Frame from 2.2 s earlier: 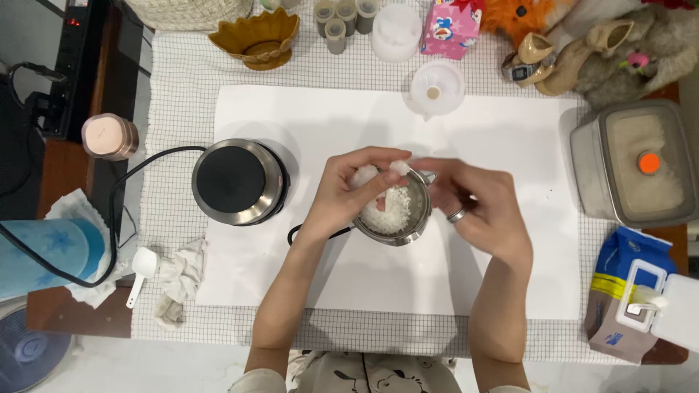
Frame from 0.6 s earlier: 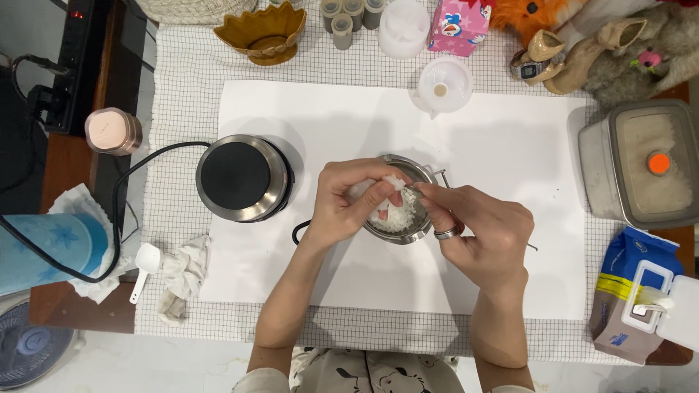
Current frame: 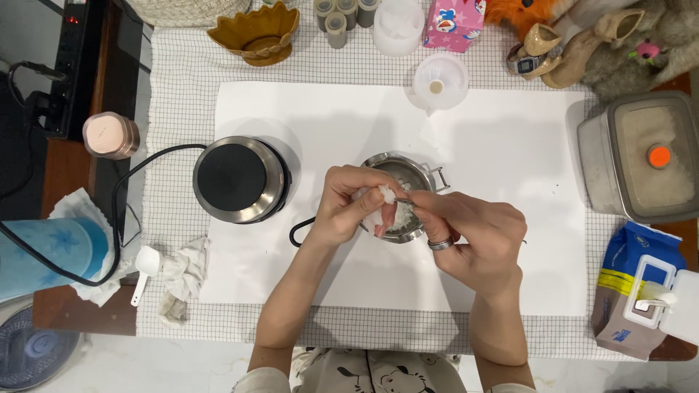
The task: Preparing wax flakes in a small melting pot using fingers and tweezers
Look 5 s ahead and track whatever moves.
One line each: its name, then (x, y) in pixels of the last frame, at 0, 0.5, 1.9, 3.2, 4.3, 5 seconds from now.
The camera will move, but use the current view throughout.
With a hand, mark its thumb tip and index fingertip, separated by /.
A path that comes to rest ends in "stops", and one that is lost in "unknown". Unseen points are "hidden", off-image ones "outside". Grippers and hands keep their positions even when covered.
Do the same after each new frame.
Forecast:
thin metal stirring tool: (448, 215) (458, 219) (459, 218) (459, 221) (449, 205) (458, 204)
small translucent white silicone mold: (376, 205) (388, 201) (373, 196) (394, 198) (390, 195) (382, 198)
left hand: (384, 193)/(400, 202) (396, 193)/(407, 194) (391, 192)/(393, 197) (407, 200)/(411, 192) (410, 196)/(409, 199) (398, 197)/(398, 199)
right hand: (420, 204)/(411, 206) (444, 202)/(421, 199) (428, 211)/(418, 197) (458, 210)/(425, 205) (433, 191)/(409, 182) (445, 198)/(418, 189)

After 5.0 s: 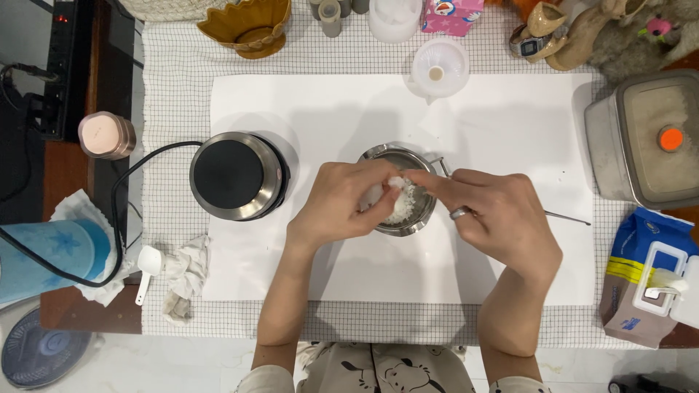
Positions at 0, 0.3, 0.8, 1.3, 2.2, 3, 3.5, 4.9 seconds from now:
thin metal stirring tool: (459, 194) (457, 199) (454, 208) (451, 237) (453, 226) (445, 196) (451, 205) (456, 208)
small translucent white silicone mold: (380, 191) (378, 180) (374, 179) (371, 170) (363, 177) (364, 182) (364, 190) (376, 193)
left hand: (396, 189)/(396, 191) (382, 172)/(395, 184) (396, 174)/(405, 165) (391, 163)/(397, 168) (393, 184)/(411, 155) (386, 174)/(401, 172) (383, 184)/(399, 183) (397, 188)/(408, 187)
right hand: (446, 188)/(417, 180) (432, 193)/(412, 176) (431, 207)/(416, 194) (413, 237)/(420, 237) (425, 227)/(428, 215) (442, 192)/(431, 180) (437, 201)/(428, 184) (433, 198)/(437, 178)

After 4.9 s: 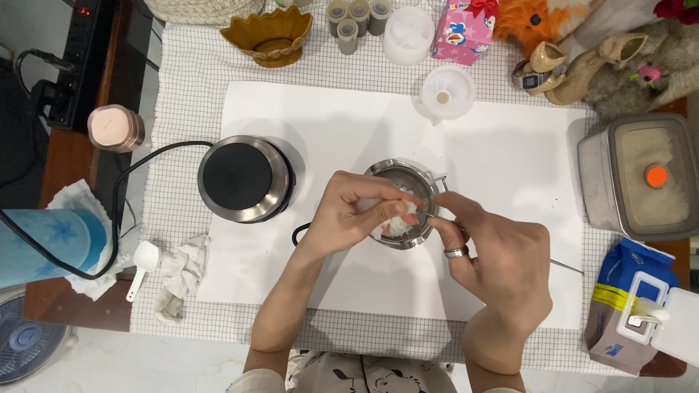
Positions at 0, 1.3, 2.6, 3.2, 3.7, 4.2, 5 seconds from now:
thin metal stirring tool: (461, 227) (452, 209) (453, 206) (458, 202) (457, 201) (452, 200) (445, 200)
small translucent white silicone mold: (387, 207) (386, 188) (373, 188) (389, 197) (393, 203) (391, 202) (382, 204)
left hand: (408, 204)/(417, 204) (401, 177)/(404, 201) (407, 181)/(412, 187) (427, 204)/(422, 193) (416, 212)/(420, 198) (416, 211)/(420, 196) (405, 208)/(400, 210)
right hand: (439, 216)/(445, 198) (427, 195)/(408, 180) (430, 193)/(409, 184) (456, 207)/(442, 175) (431, 209)/(432, 206) (434, 210)/(430, 202) (424, 208)/(419, 204)

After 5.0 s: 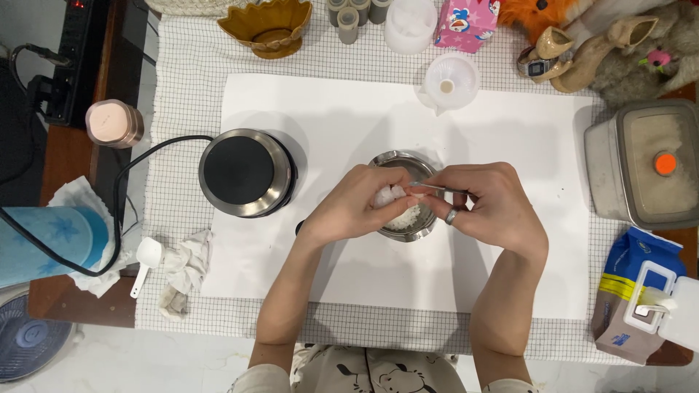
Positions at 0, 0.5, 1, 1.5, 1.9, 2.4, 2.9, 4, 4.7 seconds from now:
thin metal stirring tool: (450, 190) (445, 193) (443, 193) (442, 195) (445, 196) (439, 193) (440, 179) (449, 186) (447, 190)
left hand: (410, 199)/(405, 201) (396, 201)/(397, 196) (402, 206)/(397, 200) (405, 202)/(399, 217) (402, 201)/(397, 215) (400, 195)/(403, 201) (407, 182)/(409, 179) (406, 180)/(412, 193) (410, 195)/(410, 193)
right hand: (428, 198)/(424, 194) (425, 205)/(418, 195) (415, 202)/(416, 197) (420, 195)/(418, 203) (419, 205)/(419, 203) (412, 195)/(418, 199) (420, 179)/(420, 189) (422, 192)/(425, 183) (421, 202)/(423, 189)

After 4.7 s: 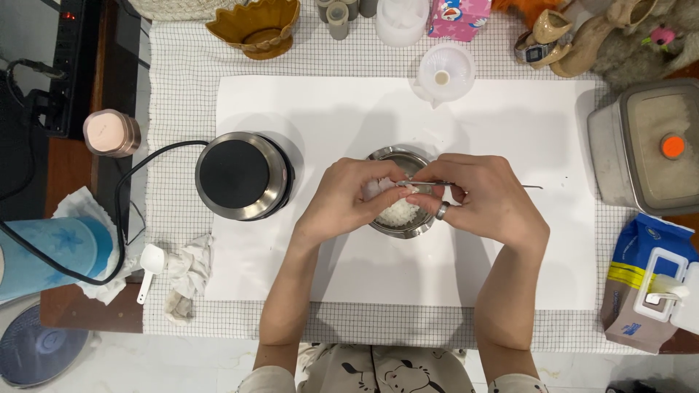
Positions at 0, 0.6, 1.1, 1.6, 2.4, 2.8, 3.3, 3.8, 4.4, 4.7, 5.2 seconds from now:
thin metal stirring tool: (441, 183) (438, 185) (439, 179) (443, 184) (444, 190) (445, 198) (438, 195) (458, 197) (458, 192) (461, 179) (462, 181)
small translucent white silicone mold: (378, 188) (379, 192) (378, 195) (374, 191) (371, 188) (382, 201) (383, 207) (368, 207) (387, 215) (391, 216) (398, 216)
left hand: (403, 191)/(403, 189) (397, 195)/(410, 183) (388, 193)/(404, 196) (396, 194)/(395, 184) (412, 202)/(407, 186) (416, 201)/(410, 199) (412, 163)/(409, 194) (389, 157)/(391, 193) (413, 169)/(419, 190) (420, 169)/(423, 189) (414, 159)/(424, 188)
right hand: (415, 197)/(416, 184) (419, 194)/(424, 188) (416, 192)/(420, 183) (410, 195)/(420, 190) (413, 192)/(418, 184) (418, 198)/(418, 200) (427, 185)/(427, 198) (445, 179)/(426, 185) (429, 198)/(432, 198) (431, 180)/(431, 169) (437, 183)/(434, 178)

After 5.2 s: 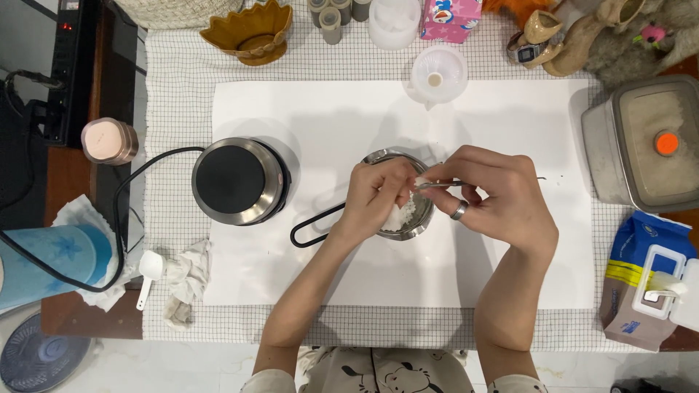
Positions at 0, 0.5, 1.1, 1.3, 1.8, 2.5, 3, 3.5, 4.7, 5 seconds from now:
thin metal stirring tool: (452, 183) (449, 188) (453, 182) (450, 186) (450, 190) (444, 193) (434, 198) (441, 188) (443, 175) (442, 198)
small translucent white silicone mold: (391, 218) (388, 222) (384, 222) hidden hidden hidden hidden hidden hidden (354, 227)
left hand: (405, 162)/(417, 191) (419, 167)/(410, 207) (412, 165)/(415, 197) (410, 175)/(410, 194) (408, 190)/(411, 205) (403, 214)/(407, 198) (401, 188)/(398, 206) (407, 192)/(405, 202) (401, 187)/(406, 197) (397, 190)/(394, 206)
right hand: (428, 185)/(425, 181) (433, 186)/(438, 189) (436, 179)/(430, 174) (426, 184)/(423, 173) (422, 191)/(423, 184) (422, 195)/(422, 197) (418, 198)/(427, 204) (421, 189)/(427, 191) (414, 186)/(421, 183) (419, 191)/(417, 197)

